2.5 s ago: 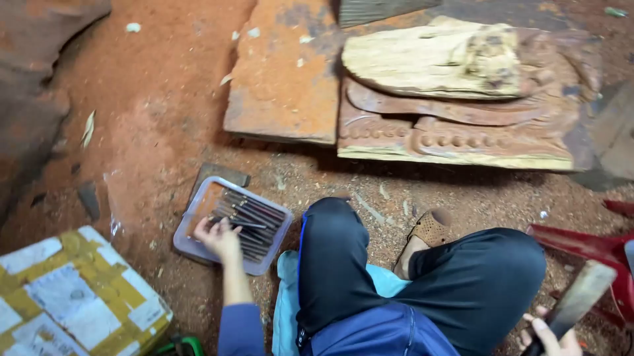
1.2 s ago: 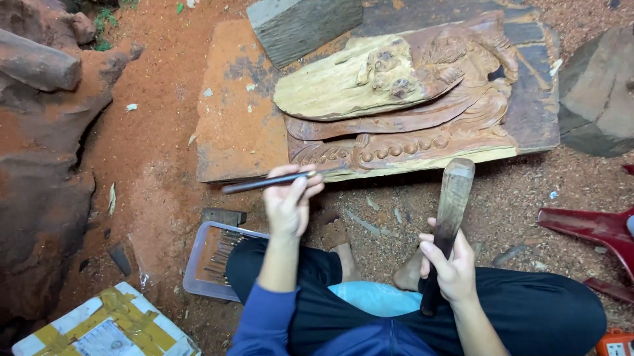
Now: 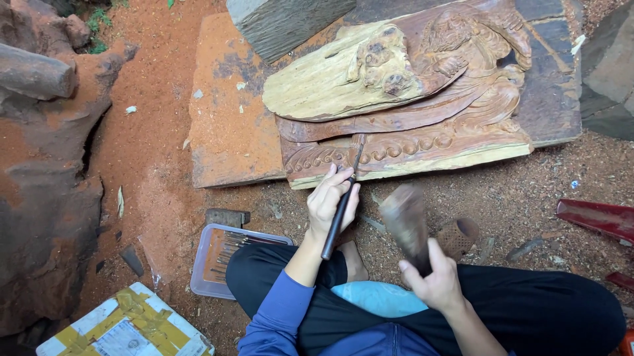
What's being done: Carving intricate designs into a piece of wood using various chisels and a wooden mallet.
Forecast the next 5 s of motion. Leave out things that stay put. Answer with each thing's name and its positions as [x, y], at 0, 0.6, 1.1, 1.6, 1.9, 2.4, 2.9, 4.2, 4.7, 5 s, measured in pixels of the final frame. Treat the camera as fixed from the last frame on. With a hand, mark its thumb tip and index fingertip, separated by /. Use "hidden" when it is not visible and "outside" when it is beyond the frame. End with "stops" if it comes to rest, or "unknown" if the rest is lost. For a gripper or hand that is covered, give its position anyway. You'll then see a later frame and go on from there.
dark-handled carving chisel: [344, 201] [354, 204] [357, 204] [359, 205] [338, 224] [397, 243] [391, 217] [375, 211] [370, 209] [363, 208]
wooden club mallet: [411, 235] [393, 279] [401, 287] [405, 279] [400, 288] [413, 289] [414, 280] [445, 282] [447, 265] [433, 269]
left hand: [359, 186]/[350, 186] [364, 184]/[356, 189] [367, 183]/[359, 189] [367, 182]/[362, 186] [355, 206]/[340, 201] [401, 245]/[421, 228] [419, 248]/[402, 234] [402, 227]/[386, 227] [394, 228]/[380, 226] [385, 231]/[373, 226]
right hand: [403, 264]/[423, 255] [402, 282]/[406, 268] [422, 290]/[413, 269] [408, 281]/[413, 263] [419, 295]/[414, 272] [440, 297]/[441, 279] [440, 294]/[442, 275] [468, 248]/[487, 257] [467, 245]/[482, 255] [450, 252]/[463, 258]

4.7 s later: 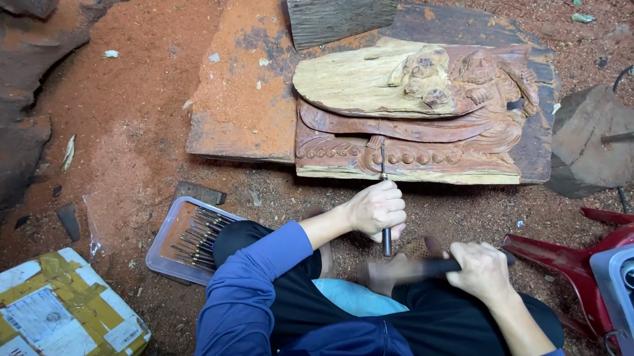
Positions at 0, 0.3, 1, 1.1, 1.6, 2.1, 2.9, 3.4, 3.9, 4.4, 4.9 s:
dark-handled carving chisel: [384, 202] [379, 200] [387, 202] [386, 201] [373, 195] [369, 195] [381, 200] [381, 195] [376, 191] [381, 194] [387, 195]
wooden club mallet: [428, 268] [418, 269] [414, 284] [410, 283] [398, 270] [388, 276] [387, 291] [394, 293] [384, 286] [379, 285] [388, 289]
left hand: [405, 222]/[391, 219] [399, 223]/[384, 218] [410, 216]/[393, 218] [408, 214]/[392, 217] [387, 218]/[377, 215] [380, 215]/[372, 213] [408, 229]/[385, 218] [408, 227]/[382, 213] [400, 227]/[375, 213] [407, 222]/[382, 214] [411, 220]/[387, 216]
right hand: [449, 253]/[461, 263] [435, 256]/[446, 263] [425, 261]/[440, 265] [426, 258]/[441, 263] [421, 270]/[431, 270] [410, 270]/[418, 273] [398, 263]/[414, 273] [402, 271]/[421, 275] [410, 266]/[422, 272] [402, 269]/[418, 278] [403, 268]/[424, 279]

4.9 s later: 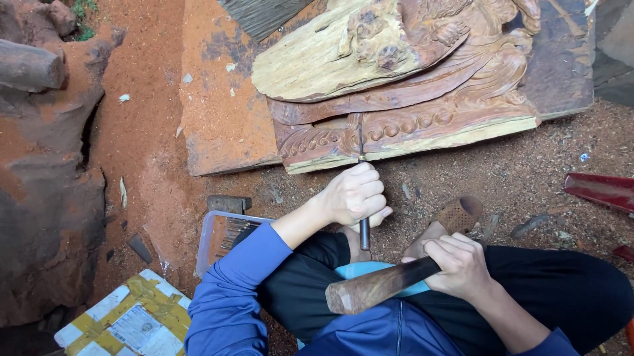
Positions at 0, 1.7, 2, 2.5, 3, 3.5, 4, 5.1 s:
dark-handled carving chisel: [363, 184] hidden [323, 313] [326, 210] [331, 230] [250, 172] [285, 182] [300, 187]
wooden club mallet: [394, 279] [399, 276] [407, 273] [409, 286] [455, 254] [431, 263] [383, 273] [305, 263]
right hand: [408, 254]/[433, 261] [418, 282]/[420, 266] [423, 278]/[423, 266] [423, 270]/[428, 268] [429, 265]/[437, 258] [416, 274]/[433, 272] [397, 285]/[407, 279] [326, 302]/[341, 283]

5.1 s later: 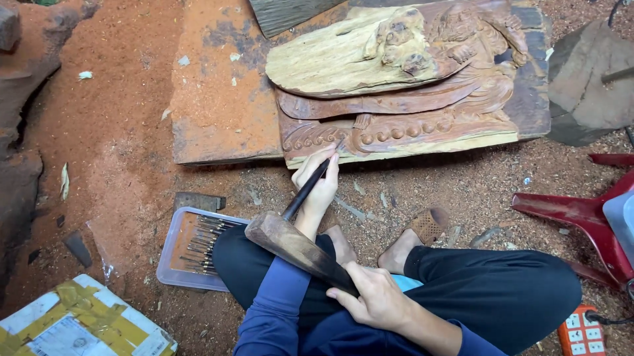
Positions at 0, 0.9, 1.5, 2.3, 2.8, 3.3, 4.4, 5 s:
dark-handled carving chisel: [314, 179] [324, 184] [303, 187] [335, 189] [344, 186] [349, 174] [359, 147] [290, 171]
wooden club mallet: [309, 257] [327, 263] [333, 278] [346, 274] [354, 271] [369, 251] [402, 216] [504, 205]
left hand: [334, 154]/[334, 153] [339, 155]/[339, 154] [328, 160]/[327, 156] [347, 158]/[347, 155] [353, 155]/[353, 150] [357, 146]/[358, 142] [367, 147]/[353, 147] [319, 151]/[318, 149]
right hand: [331, 296]/[346, 277] [351, 303]/[359, 280] [355, 307]/[362, 285] [377, 299]/[379, 273] [393, 291]/[393, 269] [405, 289]/[415, 272] [432, 279]/[434, 271] [472, 233]/[471, 218]

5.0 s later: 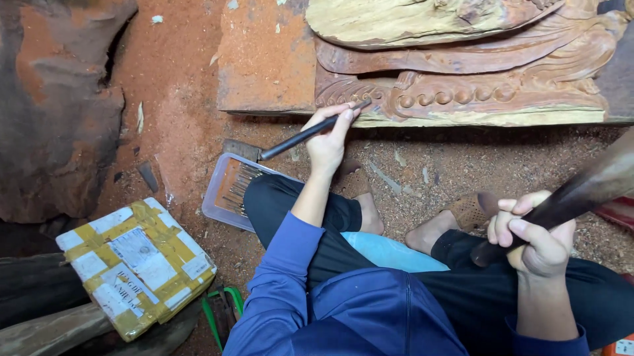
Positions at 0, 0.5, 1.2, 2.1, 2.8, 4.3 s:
dark-handled carving chisel: [317, 129] [330, 135] [347, 146] [281, 128] [304, 128] [337, 146]
wooden club mallet: [565, 203] [490, 195] [352, 247] [397, 208] [366, 238] [331, 240]
left hand: [350, 111]/[350, 109] [361, 112]/[359, 111] [368, 117]/[367, 116] [304, 111]/[302, 114] [344, 116]/[336, 108] [356, 125]/[359, 124]
right hand: [512, 228]/[515, 211] [458, 237]/[462, 229] [381, 255]/[383, 235] [390, 248]/[402, 243] [383, 261]/[387, 251] [351, 255]/[361, 238]

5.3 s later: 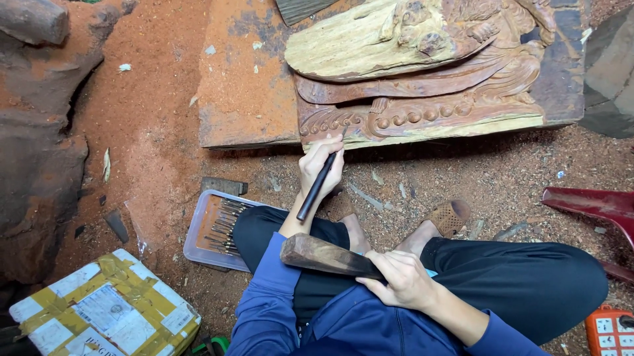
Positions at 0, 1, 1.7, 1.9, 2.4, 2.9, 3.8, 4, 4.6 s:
dark-handled carving chisel: [324, 173] [344, 182] [351, 182] [351, 181] [353, 176] [287, 163] [329, 165] [326, 165] [319, 180]
wooden club mallet: [339, 261] [362, 251] [372, 246] [374, 242] [373, 240] [374, 239] [372, 250] stops
left hand: [339, 149]/[342, 147] [352, 150]/[353, 150] [356, 147]/[356, 148] [357, 148]/[356, 149] [356, 147]/[359, 144] [310, 136]/[310, 133] [350, 142]/[349, 138] [347, 140]/[346, 135] [344, 161]/[346, 160]
right hand: [357, 279]/[367, 255] [382, 263]/[382, 242] [394, 258]/[391, 234] [395, 258]/[390, 233] [398, 255]/[399, 229] [381, 281]/[391, 264] [380, 278]/[384, 269] [379, 278]/[386, 268] [379, 281]/[395, 270]

